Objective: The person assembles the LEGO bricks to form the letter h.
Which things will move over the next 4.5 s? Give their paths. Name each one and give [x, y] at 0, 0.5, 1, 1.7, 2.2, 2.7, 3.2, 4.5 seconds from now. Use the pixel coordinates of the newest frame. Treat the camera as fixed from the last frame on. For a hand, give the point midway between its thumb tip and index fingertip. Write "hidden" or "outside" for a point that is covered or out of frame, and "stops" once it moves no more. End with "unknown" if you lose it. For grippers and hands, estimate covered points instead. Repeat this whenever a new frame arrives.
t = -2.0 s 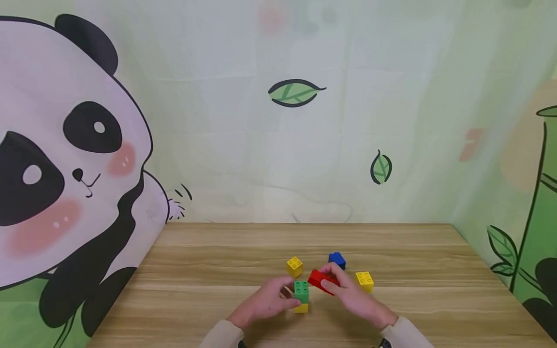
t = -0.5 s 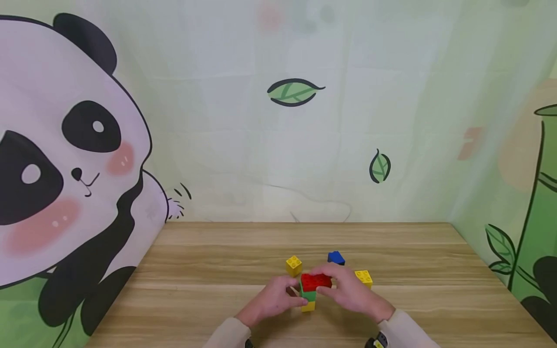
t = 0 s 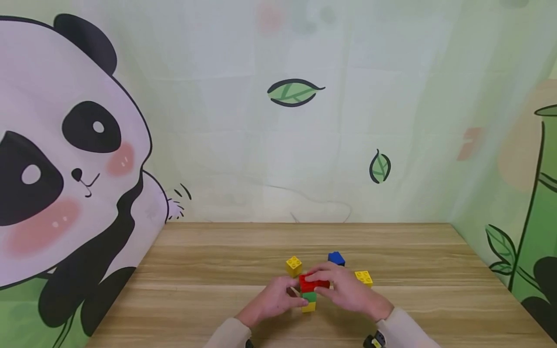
right hand: [304, 276] [305, 277] [306, 278] [306, 278] [306, 278] [307, 278] [309, 274] [354, 269]

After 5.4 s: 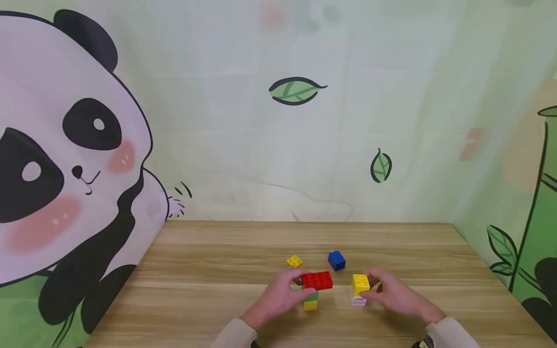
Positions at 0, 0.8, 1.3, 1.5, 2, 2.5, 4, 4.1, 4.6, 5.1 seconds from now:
yellow and white brick stack: [360, 289] [351, 296] [343, 297] [339, 296] [332, 295] stops
right hand: [348, 278] [341, 287] [333, 288] [328, 286] [320, 282] stops

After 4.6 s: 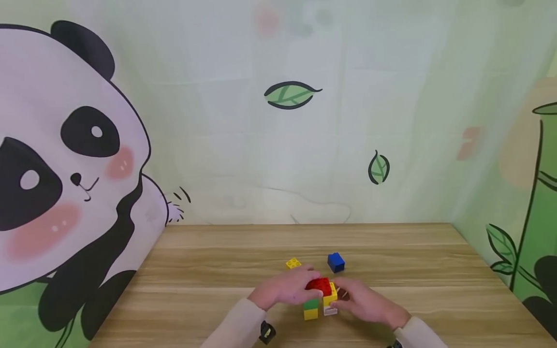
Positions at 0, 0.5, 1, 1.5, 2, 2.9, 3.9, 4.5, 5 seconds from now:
blue brick: [336, 262] [336, 262] [336, 262] [336, 262] [336, 262] [336, 262] [340, 272] [338, 272] [333, 274]
left hand: [317, 279] [316, 280] [318, 281] [319, 280] [315, 282] [300, 288] stops
right hand: [318, 287] [317, 287] [320, 287] [320, 289] [324, 289] [326, 254] [327, 262] [326, 263] [324, 266]

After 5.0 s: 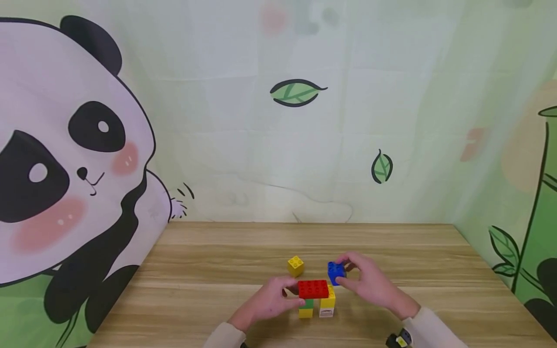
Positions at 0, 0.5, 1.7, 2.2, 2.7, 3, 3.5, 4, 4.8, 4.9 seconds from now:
long red brick: [313, 289] [313, 292] [317, 290] [316, 292] [316, 292] [315, 293] [316, 292] [316, 293] [303, 293] [302, 293]
green and yellow brick stack: [306, 307] [306, 307] [306, 307] [306, 307] [306, 307] [306, 307] [306, 307] [305, 308] [294, 310] [293, 310]
yellow and white brick stack: [327, 304] [327, 304] [327, 304] [327, 304] [327, 304] [327, 304] [327, 304] [327, 304] [314, 305] [313, 305]
blue brick: [336, 273] [319, 277] [306, 282] [307, 281] [307, 280] [306, 281] [306, 282] [306, 282] [293, 284] [291, 284]
left hand: [301, 288] [301, 287] [301, 287] [301, 286] [302, 286] [301, 286] [302, 286] [301, 287] [290, 291] [288, 291]
right hand: [327, 264] [313, 268] [301, 275] [302, 274] [301, 274] [301, 274] [301, 274] [301, 273] [304, 260] [301, 260]

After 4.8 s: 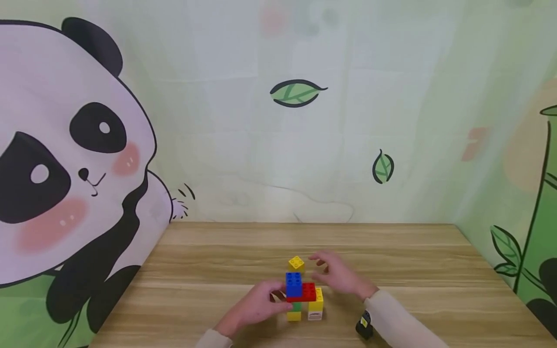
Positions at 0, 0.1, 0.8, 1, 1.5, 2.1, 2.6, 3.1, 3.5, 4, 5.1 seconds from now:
long red brick: [304, 293] [302, 293] [291, 296] [288, 296] [285, 295] [286, 294] [293, 289] [300, 287] [305, 286] stops
green and yellow brick stack: [295, 310] [294, 311] [282, 313] [280, 314] [276, 313] [279, 312] [285, 308] [292, 305] [296, 304] stops
yellow and white brick stack: [315, 305] [314, 306] [303, 309] [301, 309] [297, 309] [299, 308] [306, 303] [313, 299] [316, 298] stops
blue brick: [294, 284] [292, 284] [280, 287] [277, 286] [275, 286] [276, 286] [283, 281] [291, 279] [295, 278] [295, 282] [296, 284]
yellow square brick: [297, 264] [297, 264] [297, 265] [297, 264] [295, 268] [312, 269] [325, 261] [325, 259] [314, 262] [299, 266] [297, 265]
left hand: [291, 291] [289, 291] [279, 292] [277, 293] [273, 293] [275, 292] [281, 287] [289, 284] [293, 283] stops
right hand: [304, 260] [302, 260] [292, 257] [292, 257] [290, 261] [305, 261] [316, 253] [315, 249] [305, 252] [292, 255] [289, 258]

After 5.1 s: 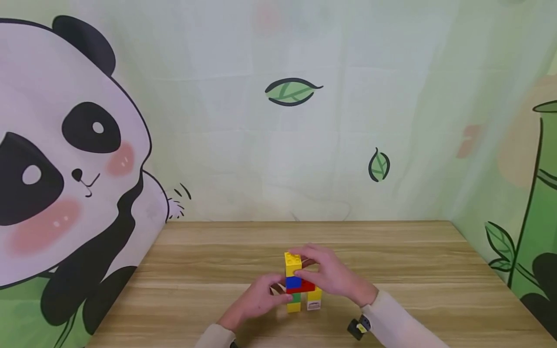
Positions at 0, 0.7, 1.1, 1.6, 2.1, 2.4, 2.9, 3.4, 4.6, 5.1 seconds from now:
long red brick: [303, 287] [303, 288] [303, 287] [303, 288] [302, 288] [303, 288] [303, 289] [305, 285] [307, 279] [305, 275]
blue brick: [293, 282] [293, 283] [293, 283] [293, 283] [293, 283] [293, 284] [294, 284] [295, 284] [300, 268] [297, 264]
yellow square brick: [293, 264] [293, 264] [293, 265] [293, 265] [293, 265] [293, 265] [294, 266] [294, 267] [300, 248] [297, 246]
right hand: [286, 256] [286, 256] [286, 256] [285, 257] [286, 257] [286, 257] [286, 257] [304, 266] [314, 278] [311, 276]

